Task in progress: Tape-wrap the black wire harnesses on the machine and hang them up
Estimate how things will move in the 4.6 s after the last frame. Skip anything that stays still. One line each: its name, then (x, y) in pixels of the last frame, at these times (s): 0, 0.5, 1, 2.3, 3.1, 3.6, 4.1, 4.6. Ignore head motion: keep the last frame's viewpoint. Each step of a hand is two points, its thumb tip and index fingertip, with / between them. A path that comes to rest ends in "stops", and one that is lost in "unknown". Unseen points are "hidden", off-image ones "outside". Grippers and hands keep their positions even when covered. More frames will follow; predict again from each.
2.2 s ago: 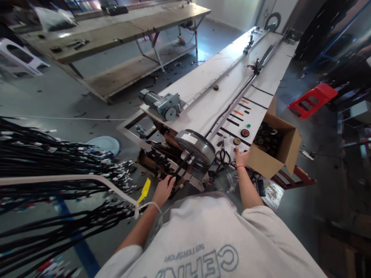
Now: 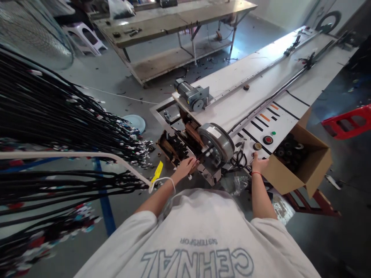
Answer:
left hand: (197, 159)/(195, 165) (200, 154)/(199, 163) (205, 151)/(205, 159) (196, 161)/(198, 169) (204, 156)/(202, 163) (204, 154)/(203, 154) (194, 169)/(193, 169) (199, 158)/(200, 163)

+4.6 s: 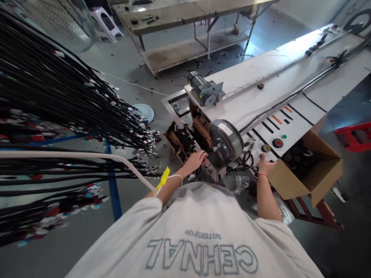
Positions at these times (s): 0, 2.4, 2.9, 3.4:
black wire harness: (263, 112) (271, 119) (265, 118) (262, 117)
black-handled scissors: (247, 157) (238, 172) (240, 174) (248, 159)
left hand: (206, 153)/(207, 159) (211, 136)/(206, 136) (210, 135)/(204, 141) (205, 145)/(196, 154)
right hand: (263, 154)/(272, 159) (239, 170)/(239, 167) (238, 164)/(233, 174) (210, 152)/(209, 161)

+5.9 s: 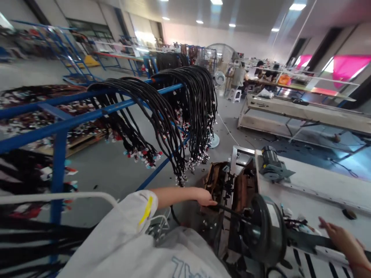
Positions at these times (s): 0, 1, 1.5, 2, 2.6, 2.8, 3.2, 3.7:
black wire harness: (232, 212) (217, 197) (217, 204) outside outside outside outside outside
bundle of black wire harnesses: (38, 247) (38, 247) (38, 247) (38, 247) outside outside outside outside
left hand: (217, 205)/(207, 211) (213, 198)/(211, 211) (211, 206)/(207, 215) unknown

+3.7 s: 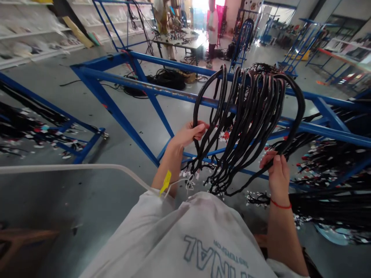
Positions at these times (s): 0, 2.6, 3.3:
black wire harness: (300, 100) (298, 109) (298, 111)
left hand: (207, 126)/(204, 130) (228, 148)/(231, 143) (234, 149)/(241, 143)
right hand: (277, 156)/(268, 155) (277, 160)/(270, 157) (277, 164)/(270, 158)

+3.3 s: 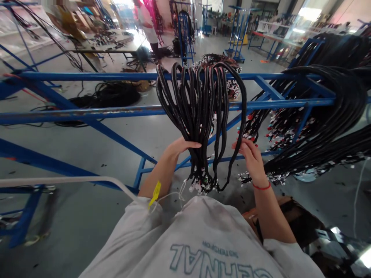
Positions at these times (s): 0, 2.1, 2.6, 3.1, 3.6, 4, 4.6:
bundle of black wire harnesses: (197, 108) (271, 99) stops
bundle of black wire harnesses: (330, 116) (365, 110) (363, 111) (356, 114) (350, 110) (355, 112) (348, 107)
left hand: (201, 146)/(208, 136) (325, 128)/(316, 131) (327, 128)/(315, 130) (328, 130)/(315, 132) (326, 129)/(314, 129) (329, 130)/(317, 131) (320, 132)/(311, 130)
right hand: (243, 144)/(237, 141) (340, 157)/(327, 159) (346, 155)/(333, 158) (351, 159)/(337, 162) (355, 165)/(342, 167) (348, 135)/(342, 133) (342, 128)/(334, 132)

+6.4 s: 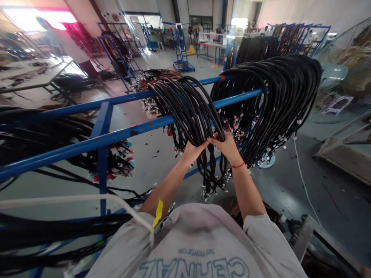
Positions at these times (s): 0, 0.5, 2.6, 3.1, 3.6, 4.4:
bundle of black wire harnesses: (29, 145) (29, 145) (29, 145) outside outside outside
bundle of black wire harnesses: (197, 116) (197, 116) (154, 112) outside stops
left hand: (210, 140)/(207, 140) (210, 142)/(209, 143) (104, 193)/(107, 179) outside/(7, 208) outside/(6, 206) outside
right hand: (209, 138)/(216, 141) (212, 137)/(212, 134) (184, 151)/(185, 147) outside/(19, 202) (3, 213)/(30, 205) outside

